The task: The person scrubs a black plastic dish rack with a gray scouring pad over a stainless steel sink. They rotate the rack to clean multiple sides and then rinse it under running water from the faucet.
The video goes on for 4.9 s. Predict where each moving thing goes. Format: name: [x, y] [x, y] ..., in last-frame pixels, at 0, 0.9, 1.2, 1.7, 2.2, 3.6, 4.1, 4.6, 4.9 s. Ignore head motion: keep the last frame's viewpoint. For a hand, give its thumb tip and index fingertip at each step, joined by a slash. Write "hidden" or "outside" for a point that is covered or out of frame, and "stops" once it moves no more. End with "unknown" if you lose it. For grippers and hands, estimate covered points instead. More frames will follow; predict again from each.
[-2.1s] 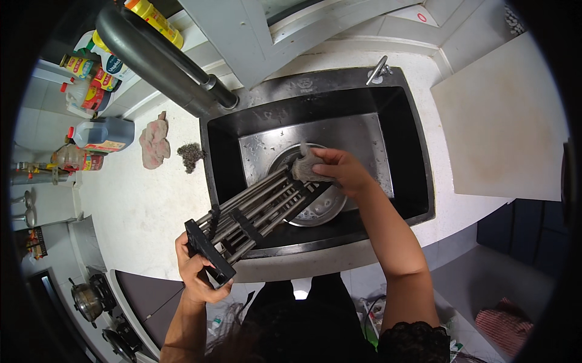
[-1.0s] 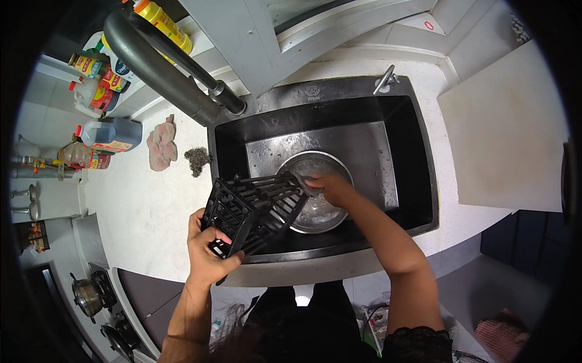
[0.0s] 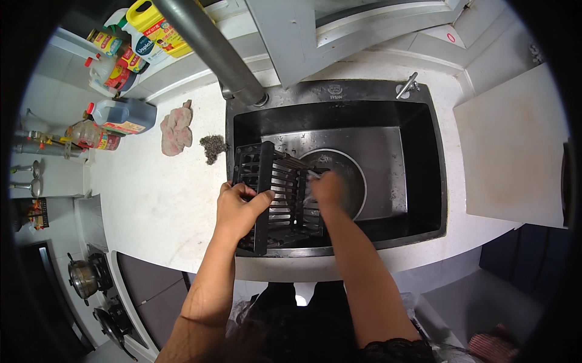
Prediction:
black dish rack with metal rods: [276, 200] [275, 201] [275, 200] [271, 201] [273, 202] [269, 204] [268, 202] [261, 200] [262, 196]
gray scouring pad: [313, 177] [288, 166] [292, 170] [346, 158] [297, 173] [302, 171] [297, 171] [298, 175] [316, 168]
left hand: [270, 194]/[252, 200] [268, 196]/[253, 201] [268, 198]/[252, 201] [257, 202]/[245, 207] [263, 203]/[249, 206] [248, 213]/[242, 209] [247, 214]/[239, 207] [246, 216]/[236, 205] [243, 209]/[232, 204]
right hand: [315, 176]/[322, 178] [287, 169]/[289, 159] [294, 172]/[296, 160] [344, 171]/[344, 165] [309, 176]/[305, 160] [307, 172]/[304, 167] [303, 173]/[307, 166] [300, 181]/[302, 167] [320, 170]/[322, 166]

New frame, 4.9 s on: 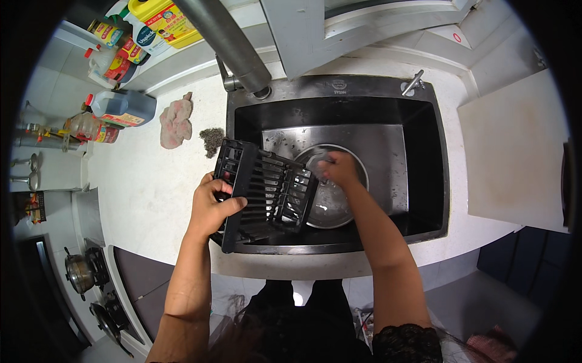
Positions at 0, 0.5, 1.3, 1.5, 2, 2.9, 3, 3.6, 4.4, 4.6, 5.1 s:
black dish rack with metal rods: [262, 192] [267, 197] [273, 199] [273, 198] [272, 197] [274, 190] [278, 193] [287, 206] [281, 206] stops
gray scouring pad: [317, 164] [333, 169] [297, 166] [304, 164] [338, 186] [343, 147] [340, 158] [336, 181] [327, 169] [328, 168] [340, 167]
left hand: [242, 205]/[231, 199] [243, 194]/[237, 197] [274, 204]/[256, 203] [269, 200]/[254, 202] [267, 195]/[254, 204] [257, 244]/[245, 227] [262, 247]/[251, 229] [268, 251]/[258, 234] [267, 243]/[257, 229] [266, 244]/[257, 228] [263, 252]/[253, 234]
right hand: [321, 166]/[322, 163] [330, 168]/[332, 169] [297, 170]/[301, 161] [304, 170]/[302, 162] [341, 188]/[345, 184] [341, 158]/[345, 139] [341, 165]/[339, 150] [345, 186]/[333, 178] [335, 183]/[324, 179] [335, 184]/[324, 179] [346, 174]/[339, 170]

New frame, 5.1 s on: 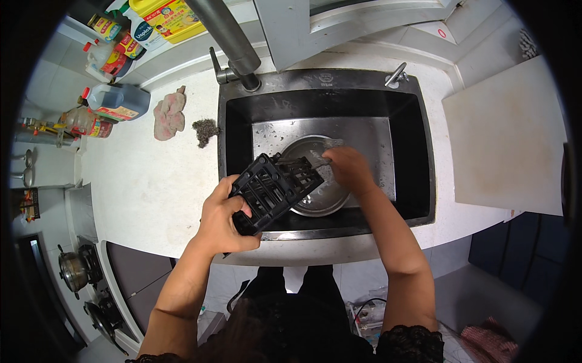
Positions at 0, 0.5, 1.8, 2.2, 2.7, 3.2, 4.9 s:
black dish rack with metal rods: [272, 191] [274, 199] [274, 202] [275, 204] [276, 202] [278, 202] [271, 194]
gray scouring pad: [327, 154] [314, 165] [314, 166] [312, 158] [320, 161] [316, 164] [310, 153]
left hand: [253, 233]/[244, 216] [257, 239]/[248, 222] [259, 243]/[251, 225] [257, 241]/[249, 224] [256, 242]/[249, 224] [256, 240]/[248, 224] [251, 241]/[240, 223]
right hand: [333, 161]/[327, 157] [318, 178]/[311, 174] [319, 175]/[314, 170] [319, 176]/[311, 172] [327, 167]/[321, 164] [326, 173]/[320, 170] [314, 151]/[316, 154]

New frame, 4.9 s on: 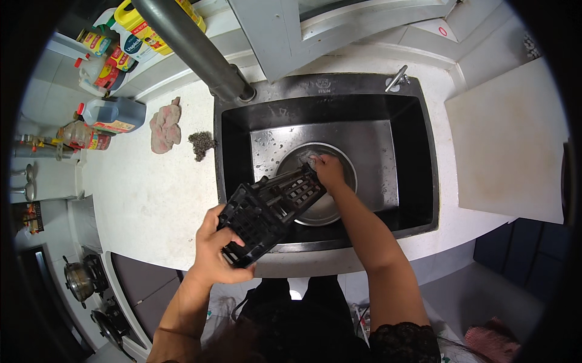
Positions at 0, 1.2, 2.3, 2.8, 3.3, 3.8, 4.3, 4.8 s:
black dish rack with metal rods: [268, 211] [258, 195] [255, 204] [258, 208] [258, 205] [260, 205] [254, 202] [252, 202]
gray scouring pad: [310, 161] hidden hidden hidden [297, 166] [299, 165] [308, 166] [301, 167]
left hand: [250, 259]/[238, 242] [250, 206]/[239, 207] [262, 214]/[247, 213] [273, 222]/[257, 219] [272, 223]/[255, 219] [273, 223]/[255, 218] [258, 216]/[242, 214] [257, 213]/[243, 211]
right hand: [314, 159]/[316, 162] [322, 185]/[329, 180] [291, 202]/[292, 197] [292, 171]/[299, 161] [291, 166]/[314, 161] [292, 168]/[314, 161] [305, 169]/[314, 163] [297, 177]/[303, 169]

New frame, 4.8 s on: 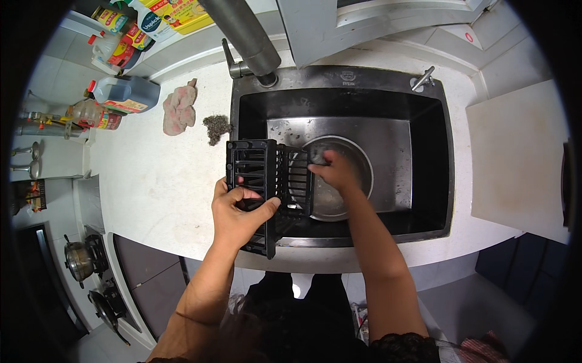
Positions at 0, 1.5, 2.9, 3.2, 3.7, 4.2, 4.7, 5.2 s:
black dish rack with metal rods: [269, 191] [281, 194] [263, 189] [273, 179] [271, 171] [264, 182] [276, 177] [283, 192]
gray scouring pad: [318, 159] [307, 169] hidden [344, 179] [337, 163] [357, 169] [361, 173] [373, 169]
left hand: [274, 203]/[258, 200] [285, 218]/[269, 210] [247, 202]/[238, 202] [269, 192]/[257, 190] [233, 176]/[236, 186] [221, 175]/[226, 175] [231, 164]/[239, 172] [225, 184]/[235, 188]
right hand: [313, 169]/[320, 161] [299, 178]/[325, 157] [343, 179]/[344, 163] [338, 184]/[340, 176] [336, 173]/[344, 165] [350, 165]/[360, 167] [360, 172]/[358, 174] [370, 167]/[363, 167]

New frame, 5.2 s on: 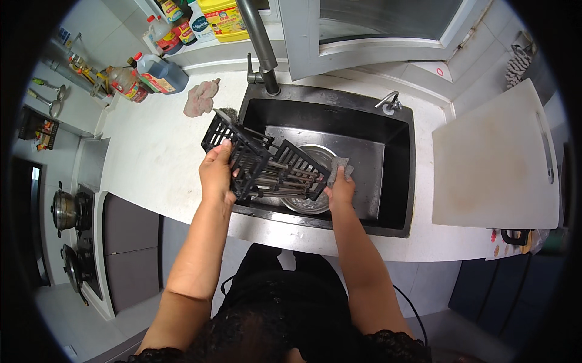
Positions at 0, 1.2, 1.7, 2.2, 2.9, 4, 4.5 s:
black dish rack with metal rods: [264, 166] [265, 153] [263, 151] [255, 152] [269, 151] [276, 145] [272, 147]
gray scouring pad: [340, 170] [332, 165] [323, 160] [327, 178] [318, 151] [313, 172] [313, 171]
left hand: [227, 140]/[232, 146] [217, 136]/[225, 138] [216, 139]/[223, 140] [215, 137]/[222, 139] [229, 131]/[234, 134] [271, 150]/[268, 150] [277, 150]/[272, 151]
right hand: [337, 167]/[332, 168] [330, 166]/[328, 161] [319, 172]/[322, 163] [325, 181]/[324, 178] [320, 157]/[321, 147] [313, 179]/[318, 176] [311, 180]/[315, 177]

